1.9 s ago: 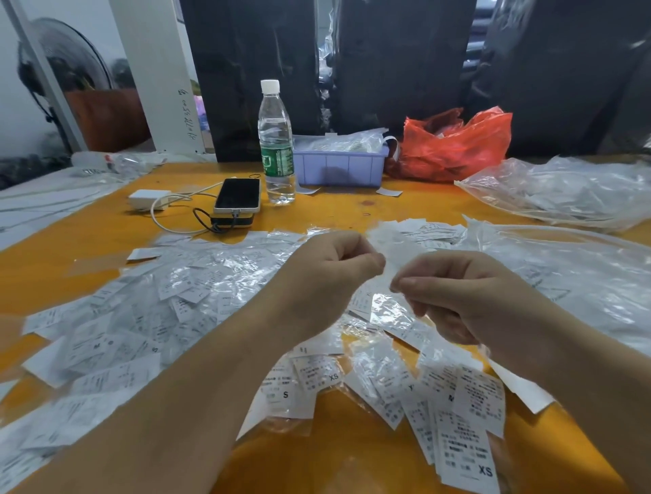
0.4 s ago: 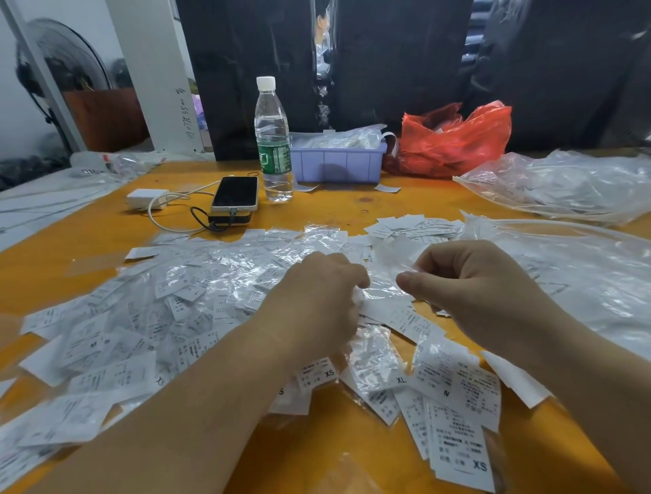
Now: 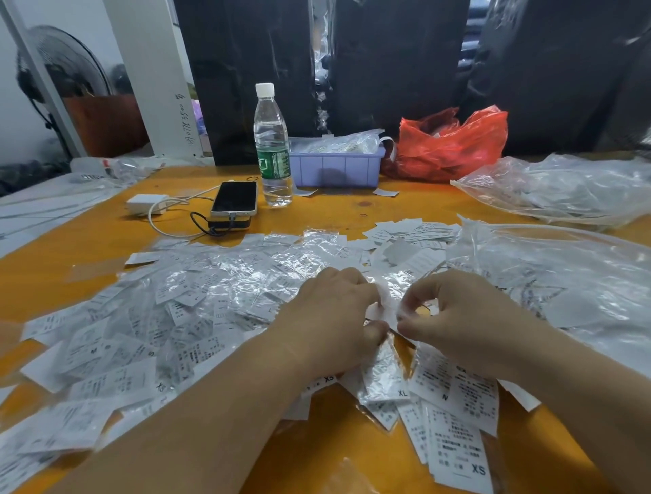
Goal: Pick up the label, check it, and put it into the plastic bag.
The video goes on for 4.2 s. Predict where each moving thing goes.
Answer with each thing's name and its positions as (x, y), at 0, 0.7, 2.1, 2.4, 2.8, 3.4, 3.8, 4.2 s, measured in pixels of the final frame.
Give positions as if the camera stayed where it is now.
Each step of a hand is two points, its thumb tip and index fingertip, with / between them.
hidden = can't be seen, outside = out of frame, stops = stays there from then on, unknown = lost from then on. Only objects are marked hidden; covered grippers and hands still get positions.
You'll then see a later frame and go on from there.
white size L label: (388, 315) (384, 305) (340, 160) hidden (265, 197) (248, 197) (297, 205) (318, 216)
small clear plastic bag: (395, 288) (394, 272) (391, 237) (362, 226) (338, 227) (361, 240) (378, 228) (380, 221)
left hand: (389, 317)/(379, 295) (393, 301)/(389, 280) (340, 171)/(345, 184) (348, 267)/(346, 269) (343, 258)/(347, 265) (335, 264)/(343, 262) (358, 283)/(365, 286) (362, 294)/(367, 297)
right hand: (393, 316)/(397, 321) (377, 298)/(390, 311) (358, 293)/(399, 313) (331, 273)/(374, 289) (310, 287)/(326, 308) (358, 275)/(367, 286) (376, 251)/(385, 268) (374, 251)/(381, 264)

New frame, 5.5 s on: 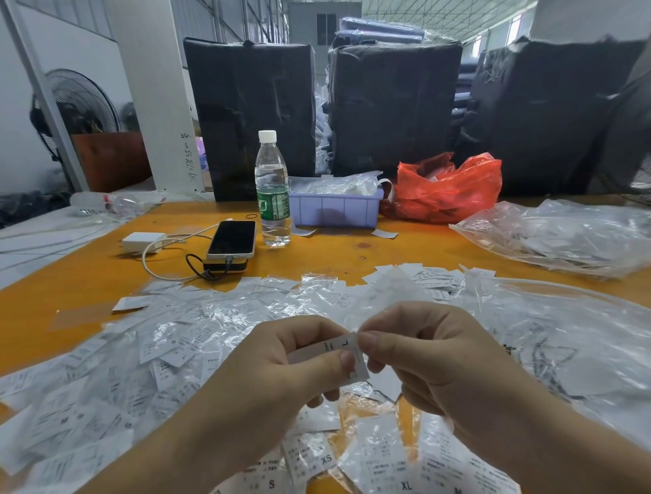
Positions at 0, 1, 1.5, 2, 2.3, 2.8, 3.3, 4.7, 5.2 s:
white size L label: (334, 356) (321, 347) (327, 338) (315, 332) (324, 334) (331, 341) (341, 340) (319, 328) (322, 324)
small clear plastic bag: (372, 309) (381, 310) (382, 312) (371, 303) (375, 301) (378, 304) (390, 293) (368, 302) (375, 298)
left hand: (362, 367)/(369, 361) (348, 342)/(343, 348) (353, 346)/(361, 355) (331, 335)/(334, 336) (328, 342)/(344, 334) (348, 337)/(355, 297) (339, 328)/(349, 343) (325, 318)/(338, 317) (316, 306)/(343, 301)
right hand: (357, 352)/(356, 353) (336, 369)/(345, 383) (340, 358)/(342, 374) (341, 355)/(341, 364) (344, 353)/(343, 360) (348, 357)/(341, 362) (358, 330)/(352, 343) (358, 337)/(357, 339) (353, 333)/(362, 353)

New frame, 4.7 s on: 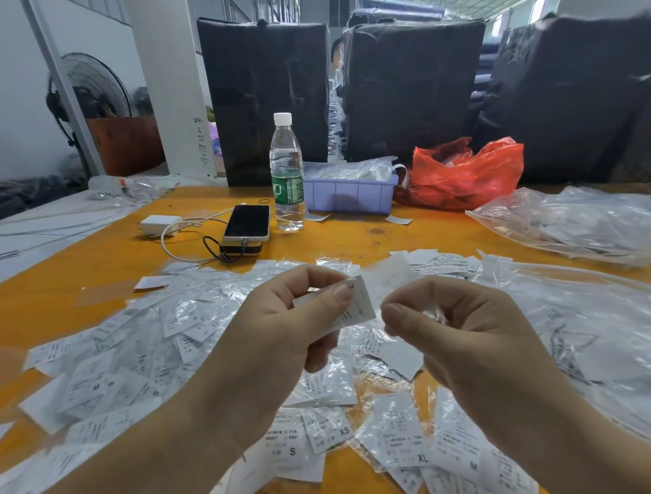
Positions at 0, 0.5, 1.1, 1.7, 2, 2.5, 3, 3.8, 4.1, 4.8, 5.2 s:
white size L label: (341, 305) (345, 300) (346, 300) (349, 307) (346, 311) (344, 311) (351, 315) (360, 309) (365, 312) (393, 301) (415, 319)
small clear plastic bag: (391, 280) (397, 277) (392, 281) (397, 292) (394, 297) (394, 296) (396, 290) (397, 295) (388, 307) (396, 302) (412, 319)
left hand: (348, 295)/(360, 295) (340, 283)/(366, 279) (343, 286)/(369, 277) (350, 294)/(367, 280) (362, 297)/(375, 283) (360, 302)/(371, 281) (375, 320)/(378, 295) (364, 304)/(366, 296) (369, 304)/(363, 313) (347, 302)/(361, 305) (367, 318)/(377, 331)
right hand: (381, 313)/(378, 317) (376, 309)/(383, 330) (389, 304)/(389, 314) (383, 328)/(381, 344) (378, 332)/(375, 355) (372, 319)/(388, 353) (381, 303)/(392, 334) (387, 313)/(390, 340) (371, 317)/(392, 348) (385, 312)/(393, 342) (372, 326)/(382, 353)

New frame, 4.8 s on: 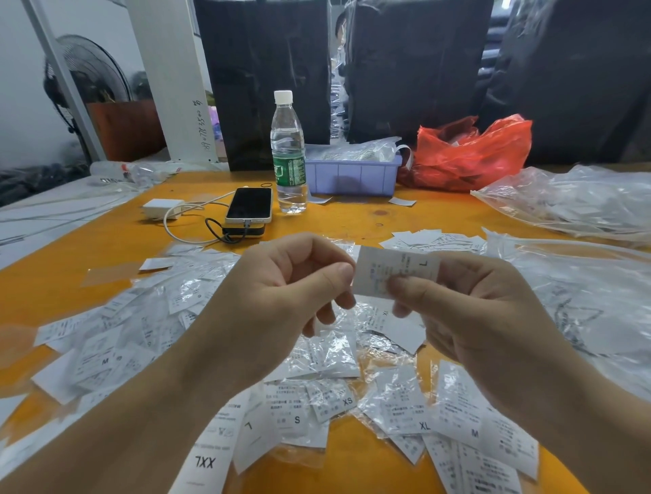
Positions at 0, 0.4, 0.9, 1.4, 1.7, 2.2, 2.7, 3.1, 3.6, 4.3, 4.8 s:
white size L label: (396, 273) (417, 289) (383, 305) (406, 380) (413, 399) stops
small clear plastic bag: (399, 273) (414, 289) (383, 305) (406, 380) (413, 398) stops
white size XS label: hidden hidden hidden hidden hidden hidden hidden hidden hidden outside (618, 364)
small clear plastic bag: hidden hidden hidden hidden hidden hidden (509, 332) outside outside (611, 301) (612, 321)
left hand: (349, 273)/(363, 276) (369, 288)/(379, 301) (369, 282)/(358, 300) (347, 328)/(337, 320) (340, 344)/(339, 310) (413, 327)/(400, 339) (504, 315)/(499, 327) outside/(645, 321) outside (598, 280)/(578, 287) (592, 309)/(577, 320)
right hand: (388, 283)/(395, 313) (374, 295)/(384, 323) (385, 278)/(384, 291) (400, 348)/(398, 357) (392, 362)/(406, 352) (403, 249)/(363, 318) (491, 262)/(441, 309) (638, 346)/outside outside outside/(624, 332) (593, 360)/(602, 348)

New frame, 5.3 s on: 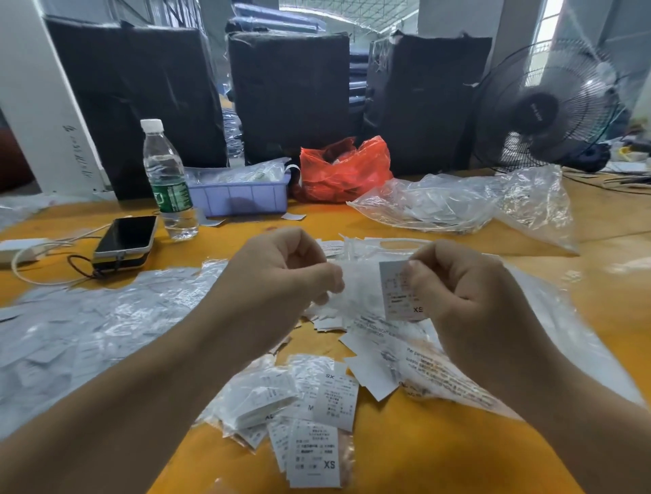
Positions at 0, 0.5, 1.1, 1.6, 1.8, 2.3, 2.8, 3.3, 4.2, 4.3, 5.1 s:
white size XS label: (403, 290) (269, 265) (246, 285) (234, 309) (237, 306) (249, 295) (252, 284) (246, 278) (236, 286) stops
small clear plastic bag: (358, 287) (225, 297) (222, 324) (217, 315) (219, 316) (225, 315) (221, 307) (226, 313) (224, 316) (223, 315) (227, 326)
left hand: (346, 271)/(333, 276) (218, 280)/(204, 259) (235, 312)/(238, 303) (214, 305)/(220, 287) (224, 310)/(227, 288) (224, 323)/(224, 309) (213, 304)/(218, 317) (220, 308)/(222, 319) (219, 310)/(229, 321) (214, 306)/(225, 318) (216, 321)/(230, 319)
right hand: (408, 263)/(402, 289) (274, 249)/(246, 249) (236, 291)/(233, 286) (229, 320)/(214, 315) (221, 312)/(220, 306) (243, 304)/(233, 286) (246, 286)/(237, 282) (240, 283)/(234, 291) (223, 317)/(224, 305) (227, 314)/(226, 301) (217, 331)/(228, 305)

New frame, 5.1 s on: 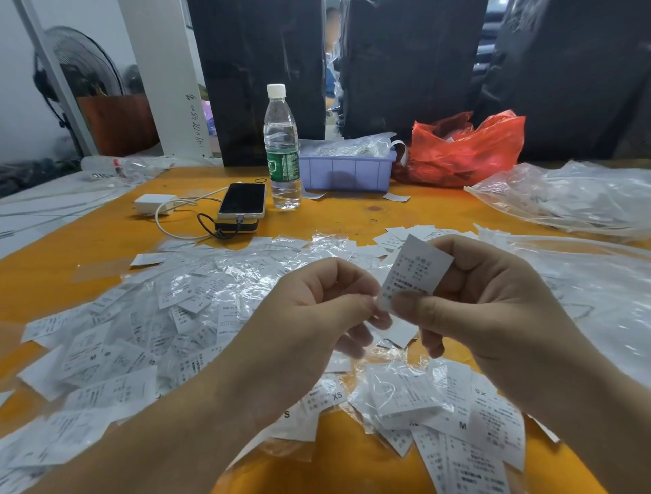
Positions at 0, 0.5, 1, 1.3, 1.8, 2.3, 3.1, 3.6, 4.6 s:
white size XS label: (414, 274) (412, 275) (408, 272) (413, 280) (404, 279) (404, 291) (401, 294) (402, 316) (378, 309)
small clear plastic bag: (387, 316) (388, 324) (386, 326) (387, 320) (385, 326) (385, 318) (385, 327) (381, 338) (380, 322)
left hand: (376, 307)/(389, 307) (391, 307)/(393, 315) (391, 315)/(400, 310) (389, 302)/(393, 303) (392, 315)/(393, 304) (382, 300)/(386, 296) (393, 328)/(395, 306) (393, 324)/(390, 330) (371, 298)/(377, 301)
right hand: (385, 321)/(395, 292) (390, 316)/(390, 288) (398, 314)/(391, 295) (397, 328)/(388, 308) (395, 304)/(372, 297) (384, 328)/(373, 314) (380, 326)/(370, 316) (379, 362)/(386, 339) (381, 324)/(388, 333)

